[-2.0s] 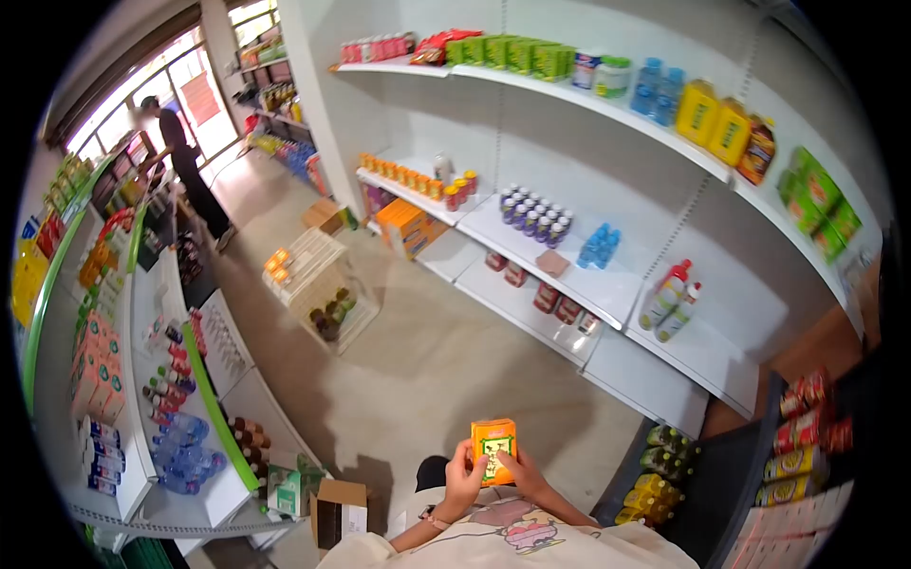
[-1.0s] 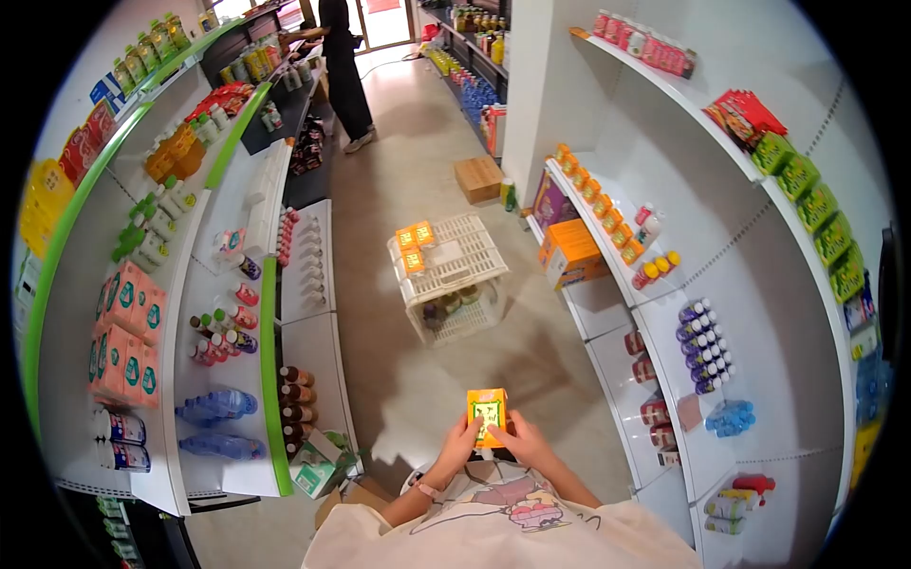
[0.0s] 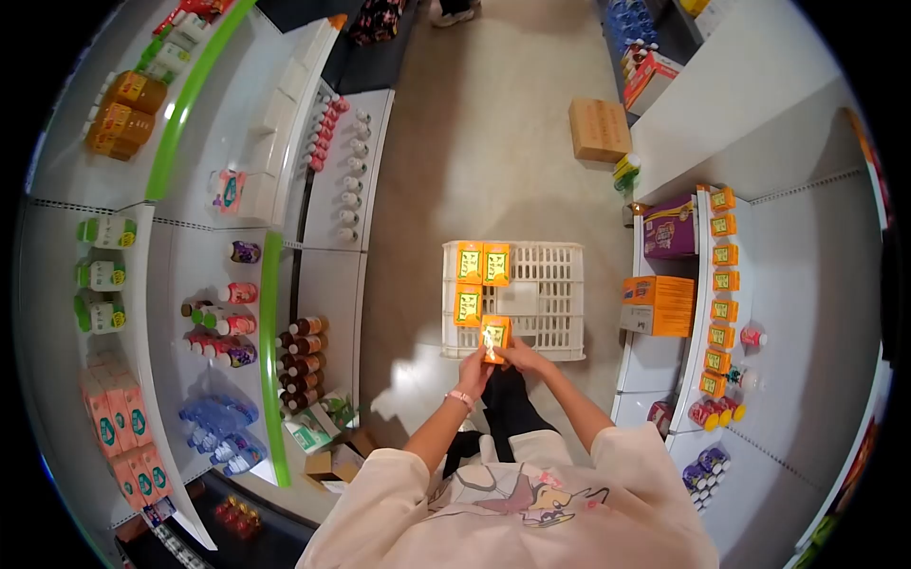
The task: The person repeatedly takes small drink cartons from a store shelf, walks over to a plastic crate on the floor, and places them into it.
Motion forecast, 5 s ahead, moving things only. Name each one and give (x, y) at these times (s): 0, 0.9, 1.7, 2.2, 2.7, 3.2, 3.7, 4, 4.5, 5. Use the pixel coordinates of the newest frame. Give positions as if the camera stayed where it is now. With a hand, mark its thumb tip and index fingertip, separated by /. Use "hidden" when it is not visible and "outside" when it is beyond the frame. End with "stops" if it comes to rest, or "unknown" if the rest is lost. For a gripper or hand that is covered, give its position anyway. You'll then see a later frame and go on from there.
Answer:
small orange drink carton: (494, 339) (492, 306) stops
left hand: (483, 346)/(488, 344) (441, 367)/(438, 360) (453, 513)/(460, 511) (470, 545)/(475, 540) outside/(458, 566) outside outside outside outside outside
right hand: (493, 347)/(503, 344) (493, 314)/(498, 309) (439, 439)/(429, 435) (428, 477)/(424, 479) (352, 504)/(352, 504) (362, 546)/(363, 544) (319, 537)/(319, 529) outside/(305, 566) outside outside

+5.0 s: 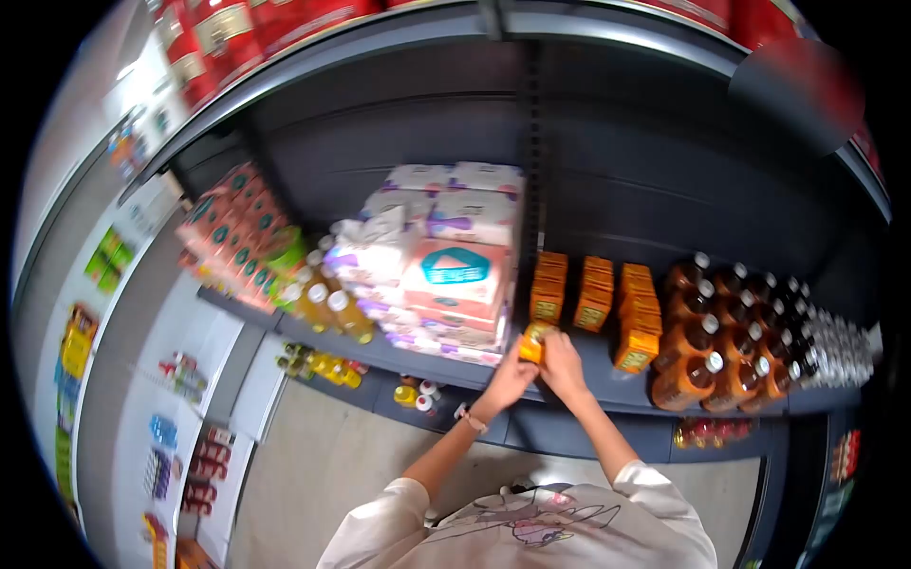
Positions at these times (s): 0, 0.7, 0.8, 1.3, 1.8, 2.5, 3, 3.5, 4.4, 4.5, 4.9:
small orange drink carton: (534, 344) (335, 518) (297, 529) (254, 562) (188, 547) outside outside hidden outside stops
left hand: (534, 372)/(520, 340) (332, 527)/(326, 516) (295, 537)/(290, 526) (236, 565)/(238, 559) (181, 547)/(183, 544) outside outside unknown
right hand: (541, 361)/(543, 338) (314, 517)/(305, 496) (275, 528)/(266, 513) (235, 541)/(245, 558) (167, 528)/(178, 552) outside outside unknown

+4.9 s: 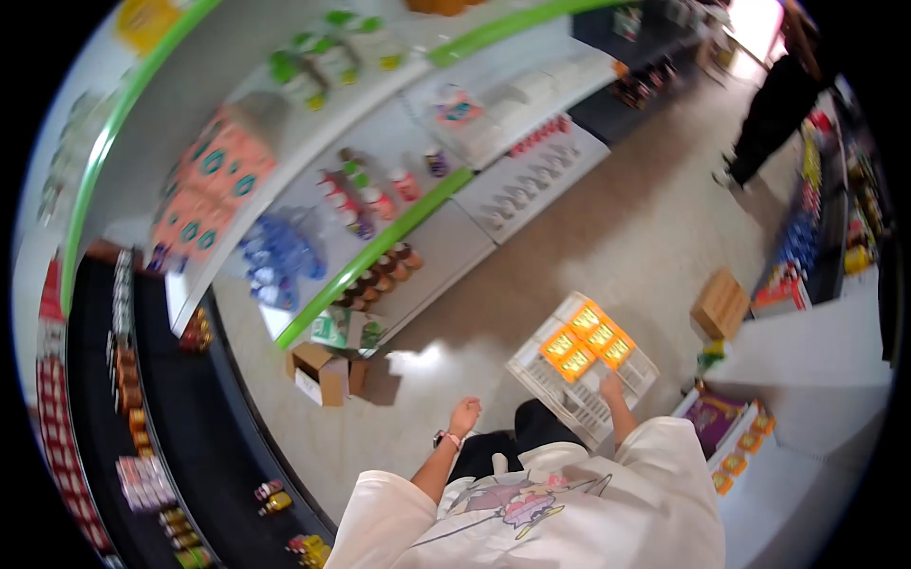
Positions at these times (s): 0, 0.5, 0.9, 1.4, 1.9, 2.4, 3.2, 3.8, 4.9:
left hand: (476, 403)/(479, 400) (397, 489)/(401, 489) (368, 522)/(376, 519) (318, 490)/(326, 490) (283, 473)/(289, 473) (281, 487)/(287, 489) (242, 474)/(248, 474) (189, 432)/(193, 433) (87, 417)/(86, 418)
right hand: (603, 378)/(603, 372) (452, 439)/(448, 436) (405, 429)/(407, 430) (325, 404)/(330, 404) (307, 402)/(312, 400) (289, 400)/(297, 398) (259, 400)/(266, 398) (205, 379)/(209, 378) (133, 418)/(127, 410)

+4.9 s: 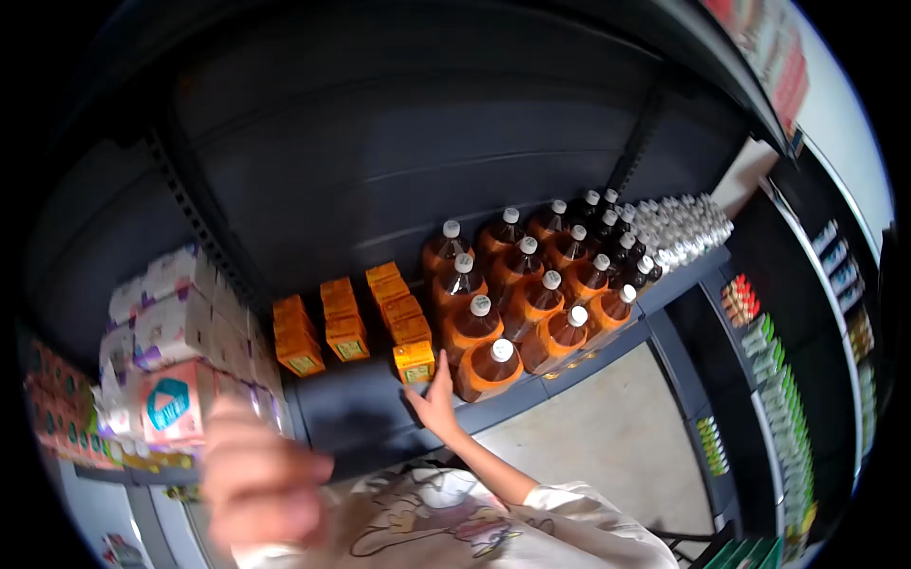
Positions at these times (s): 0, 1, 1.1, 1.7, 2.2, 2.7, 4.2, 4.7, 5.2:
small orange drink carton: (414, 363) (382, 446) (355, 503) hidden hidden hidden hidden hidden hidden
right hand: (409, 386)/(443, 350) (393, 464)/(395, 436) (367, 524)/(360, 495) unknown

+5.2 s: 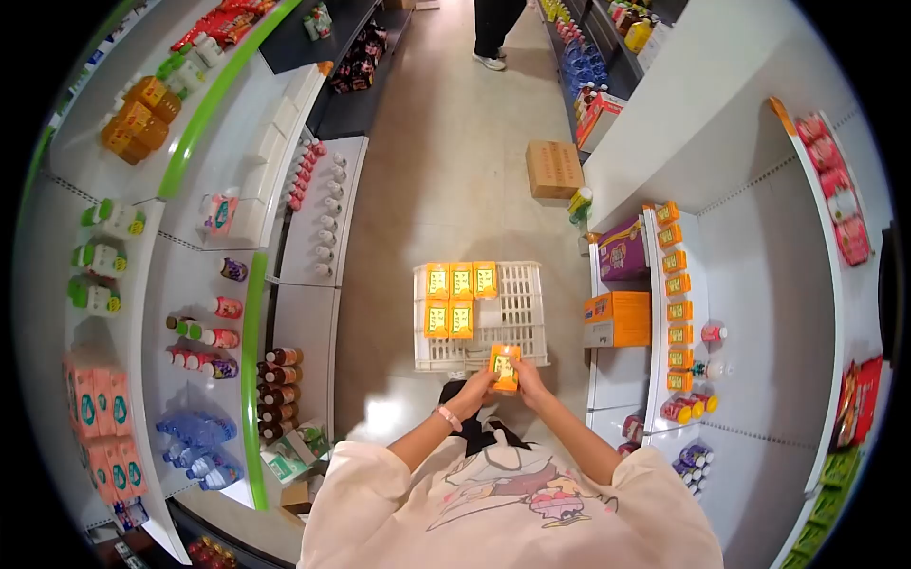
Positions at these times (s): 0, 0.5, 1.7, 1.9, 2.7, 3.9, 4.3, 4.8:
small orange drink carton: (504, 370) (488, 331) (483, 318) stops
left hand: (497, 374)/(501, 368) (476, 331)/(480, 332) (473, 450)/(469, 446) (473, 500)/(471, 495) (492, 561)/(494, 555) outside outside unknown
right hand: (511, 358)/(504, 357) (491, 320)/(489, 316) (576, 354)/(575, 352) (538, 373)/(536, 371) (417, 503)/(415, 498) (306, 559)/(308, 557) outside outside

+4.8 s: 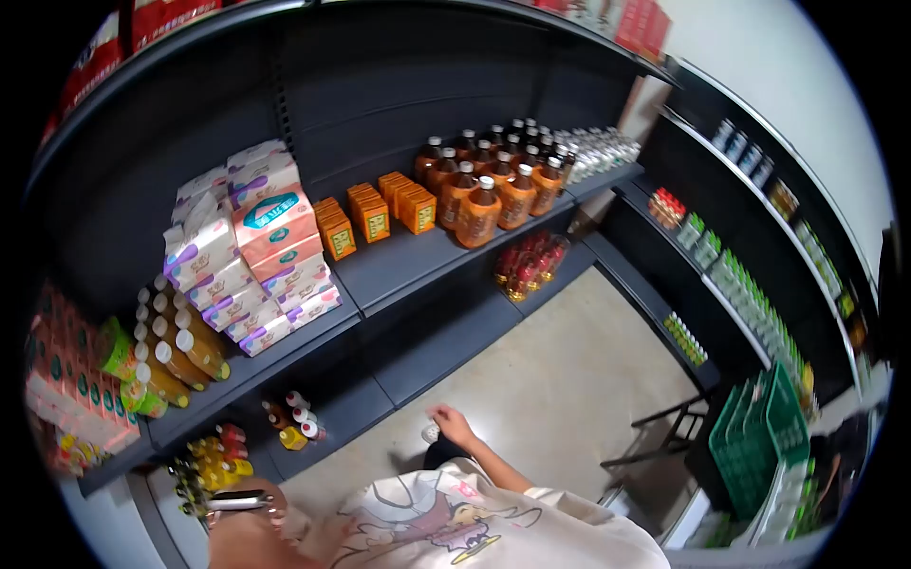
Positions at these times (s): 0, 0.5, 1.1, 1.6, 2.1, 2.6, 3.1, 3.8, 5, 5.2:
small orange drink carton: (374, 222) (374, 222) (382, 291) (339, 511) outside outside hidden hidden hidden hidden
right hand: (432, 412)/(429, 410) (382, 231)/(389, 210) (377, 294)/(375, 260) (354, 512)/(297, 498) outside outside unknown

